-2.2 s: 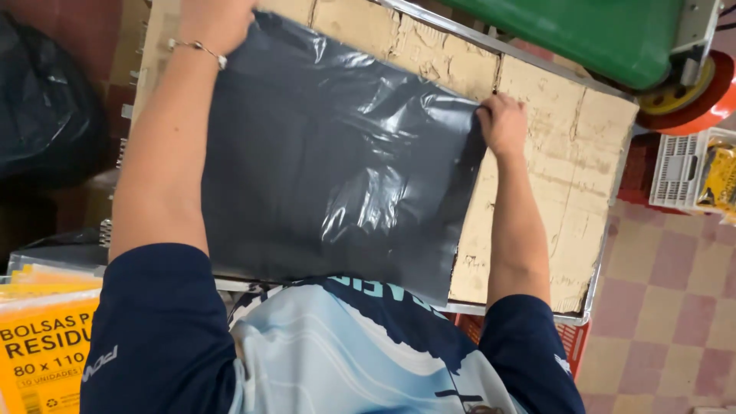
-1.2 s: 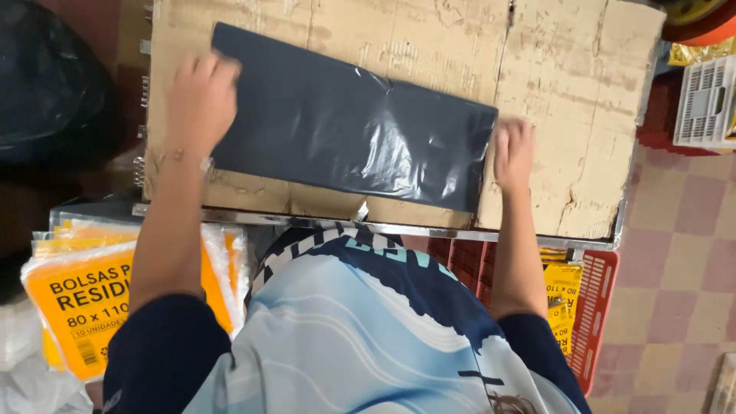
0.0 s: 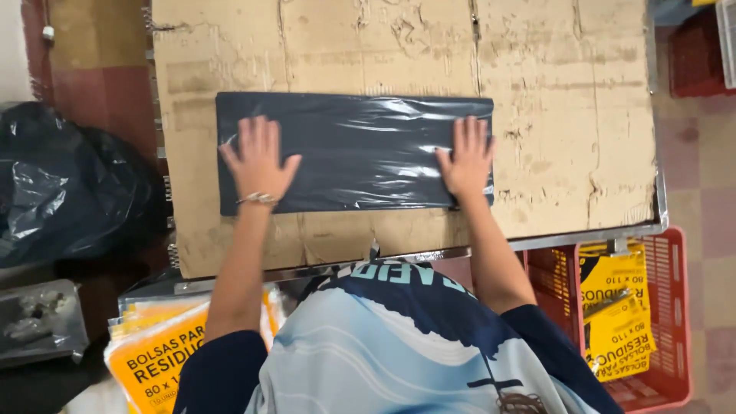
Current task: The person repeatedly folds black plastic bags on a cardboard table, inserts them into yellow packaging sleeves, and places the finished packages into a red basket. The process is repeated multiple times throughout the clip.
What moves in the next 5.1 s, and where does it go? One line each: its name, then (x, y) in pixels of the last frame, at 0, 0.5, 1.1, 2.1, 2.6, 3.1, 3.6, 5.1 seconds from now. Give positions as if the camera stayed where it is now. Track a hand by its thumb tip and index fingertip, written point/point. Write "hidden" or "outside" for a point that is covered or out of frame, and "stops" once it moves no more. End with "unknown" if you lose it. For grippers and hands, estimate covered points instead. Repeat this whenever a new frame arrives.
black plastic bag: (355, 153) (359, 171) (422, 161) (356, 152) (354, 158) (354, 158) (359, 161) (447, 162)
yellow packaging sleeve: (178, 359) (178, 359) (178, 359) (178, 359) (189, 375) (194, 373) (202, 376) (251, 109)
left hand: (301, 161)/(280, 125) (318, 253)/(308, 248) (352, 163)/(338, 167) (236, 238)/(226, 235) (274, 324)/(257, 328) (265, 323)/(254, 330) (237, 343)/(241, 340) (298, 166)/(300, 169)
right hand: (433, 150)/(455, 118) (326, 238)/(324, 217) (417, 225)/(420, 221) (402, 139)/(409, 132) (400, 153)/(405, 152) (400, 153)/(404, 151) (402, 156)/(405, 153) (486, 184)/(491, 179)

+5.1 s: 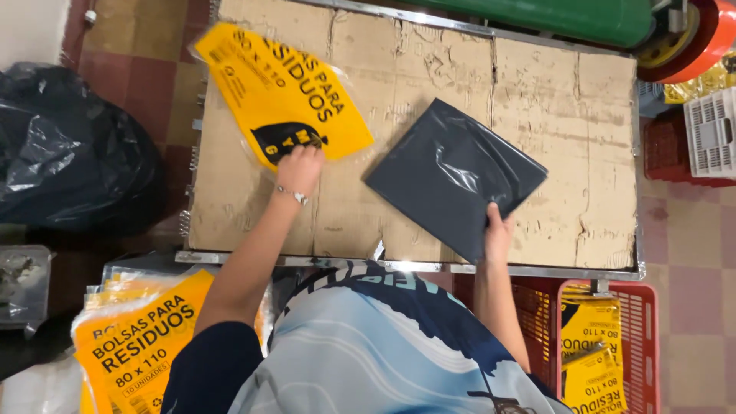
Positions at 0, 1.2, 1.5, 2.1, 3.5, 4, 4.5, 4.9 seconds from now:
black plastic bag: (455, 176) (383, 174) (336, 194) (341, 197) hidden hidden hidden hidden
yellow packaging sleeve: (287, 94) (278, 90) (273, 85) (276, 76) (375, 130) (385, 137) (382, 179) (462, 209)
left hand: (315, 158)/(316, 162) (284, 176)/(278, 169) (258, 175)/(249, 159) (263, 178)/(264, 144) (332, 203)/(314, 165) (367, 187)/(360, 188) (388, 254)/(379, 260) (362, 216)/(358, 223)
right hand: (490, 199)/(493, 197) (418, 192)/(422, 192) (369, 247)/(362, 253) (359, 117)/(368, 115) (398, 223)/(395, 235) (392, 201)/(362, 213) (396, 218)/(390, 219) (466, 263)/(469, 253)

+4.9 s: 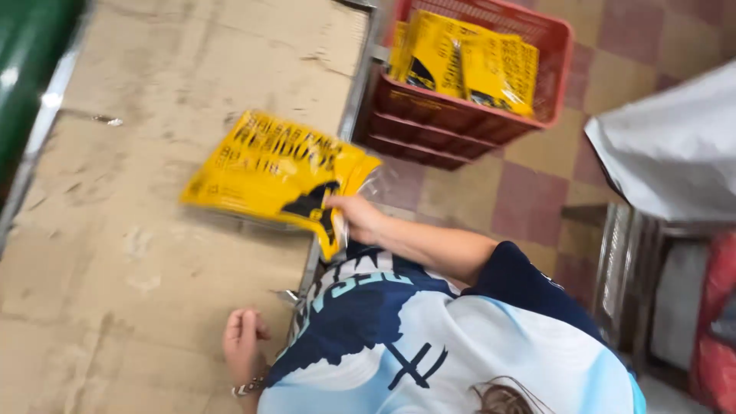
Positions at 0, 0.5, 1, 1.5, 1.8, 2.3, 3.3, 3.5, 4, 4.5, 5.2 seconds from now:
yellow packaging sleeve: (282, 175) (462, 32) (425, 53) stops
black plastic bag: hidden hidden hidden hidden outside outside (134, 278) (97, 314) (103, 316) (123, 299) (127, 291)
left hand: (249, 312)/(257, 317) (275, 283)/(279, 284) (283, 297)/(283, 295) (159, 261)/(161, 258) (63, 260)/(75, 260) outside/(20, 294) unknown
right hand: (324, 206)/(317, 196) (462, 59)/(453, 69) (381, 162)/(389, 164) (283, 177)/(295, 176) (281, 185)/(294, 187) (229, 205)/(247, 204) (151, 121)/(154, 109) (221, 147)/(229, 135) (280, 157)/(290, 154) (158, 171)/(137, 153) (72, 151)/(63, 143)

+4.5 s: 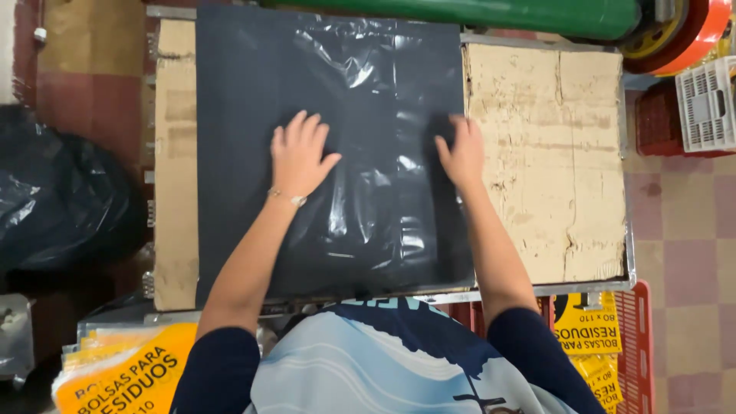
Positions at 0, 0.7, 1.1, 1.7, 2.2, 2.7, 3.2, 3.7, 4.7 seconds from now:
black plastic bag: (333, 155) (331, 147) (324, 170) (336, 175) (341, 175) (329, 194) (334, 211) (338, 204) (349, 217)
left hand: (335, 158)/(323, 128) (273, 80)/(290, 73) (170, 80)/(212, 83) (263, 99)/(249, 72) (223, 81)/(225, 72) (173, 137)/(184, 144) (225, 264)/(227, 260) (289, 247)/(266, 214) (283, 266)/(280, 261)
right hand: (438, 140)/(452, 121) (434, 65)/(440, 58) (453, 130)/(445, 120) (412, 106)/(419, 79) (447, 85)/(450, 82) (505, 150)/(503, 151) (468, 255)/(470, 249) (401, 232)/(416, 196) (303, 285)/(309, 238)

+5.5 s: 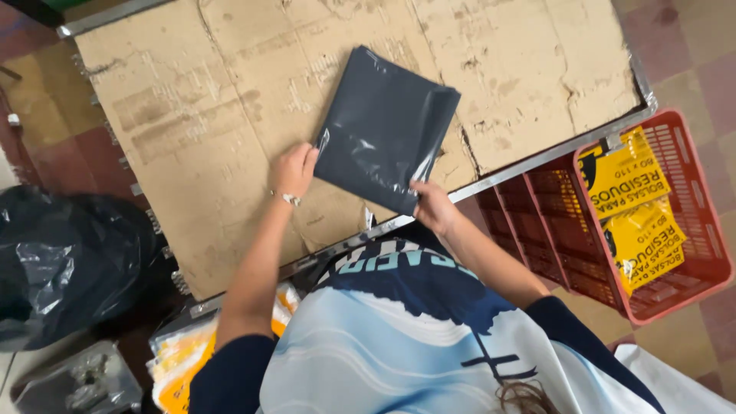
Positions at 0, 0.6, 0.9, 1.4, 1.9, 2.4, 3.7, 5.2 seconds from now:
black plastic bag: (385, 129) (387, 137) (372, 156) (319, 145) (315, 147) (320, 175) (391, 186) (332, 204)
yellow packaging sleeve: (193, 377) (193, 377) (193, 377) (223, 390) (232, 387) (118, 215) (204, 121) (259, 123)
left hand: (320, 150)/(312, 155) (356, 108)/(340, 97) (330, 162)/(319, 150) (287, 334)/(280, 341) (266, 332)/(270, 335) (256, 212)/(245, 214) (295, 154)/(284, 154) (275, 225)/(275, 222)
right hand: (411, 175)/(405, 173) (438, 135)/(451, 117) (416, 94)/(413, 93) (348, 114)/(354, 114) (346, 126)/(356, 121) (344, 159)/(343, 149) (439, 174)/(441, 163) (356, 137)/(366, 142)

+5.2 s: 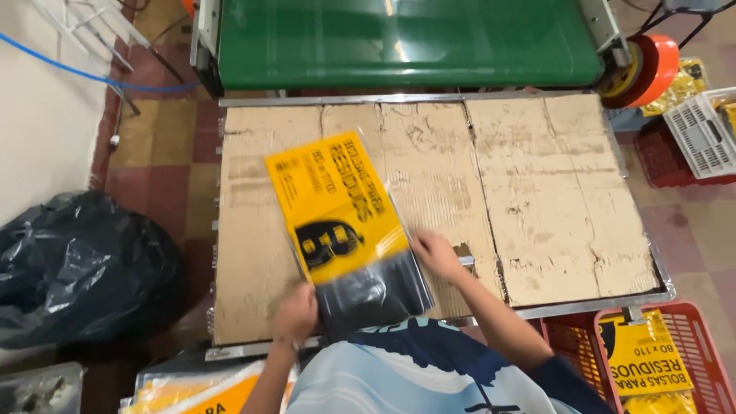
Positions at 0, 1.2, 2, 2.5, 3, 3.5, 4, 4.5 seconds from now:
yellow packaging sleeve: (336, 207) (406, 224) outside outside outside outside hidden hidden
left hand: (312, 297)/(312, 294) (390, 311)/(390, 303) (402, 302)/(401, 302) (369, 265)/(366, 264) (361, 254)/(357, 253) stops
right hand: (410, 241)/(415, 248) (435, 257)/(422, 253) outside (524, 302)/(523, 317) (445, 242)/(456, 226) stops

